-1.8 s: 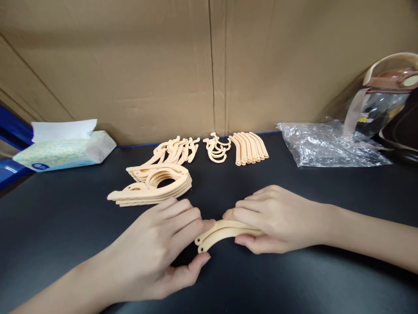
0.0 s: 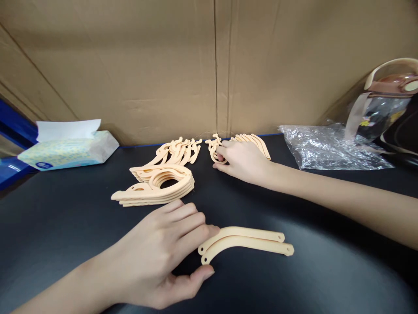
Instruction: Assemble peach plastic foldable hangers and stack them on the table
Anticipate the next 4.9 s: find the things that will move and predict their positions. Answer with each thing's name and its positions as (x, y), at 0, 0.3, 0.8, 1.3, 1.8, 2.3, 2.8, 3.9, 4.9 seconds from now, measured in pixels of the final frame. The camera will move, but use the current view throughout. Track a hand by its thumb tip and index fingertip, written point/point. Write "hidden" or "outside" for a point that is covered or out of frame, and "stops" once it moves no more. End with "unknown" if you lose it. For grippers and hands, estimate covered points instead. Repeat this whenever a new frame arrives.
peach plastic hanger hook: (217, 161) (214, 159) (214, 181) (213, 206) (213, 211) (214, 217) stops
left hand: (208, 258)/(218, 241) (209, 261)/(217, 244) (210, 265)/(217, 245) (211, 265)/(217, 248) (213, 274)/(220, 248) (213, 274)/(218, 244) (208, 261)/(213, 242) (205, 257)/(213, 244) (204, 257)/(212, 244)
right hand: (217, 162)/(223, 161) (220, 159)/(222, 164) (224, 185)/(228, 193) (223, 212)/(227, 221) (223, 216)/(226, 223) (211, 161)/(214, 163) (180, 141)/(175, 146) (195, 135)/(188, 136) (188, 138)/(190, 143)

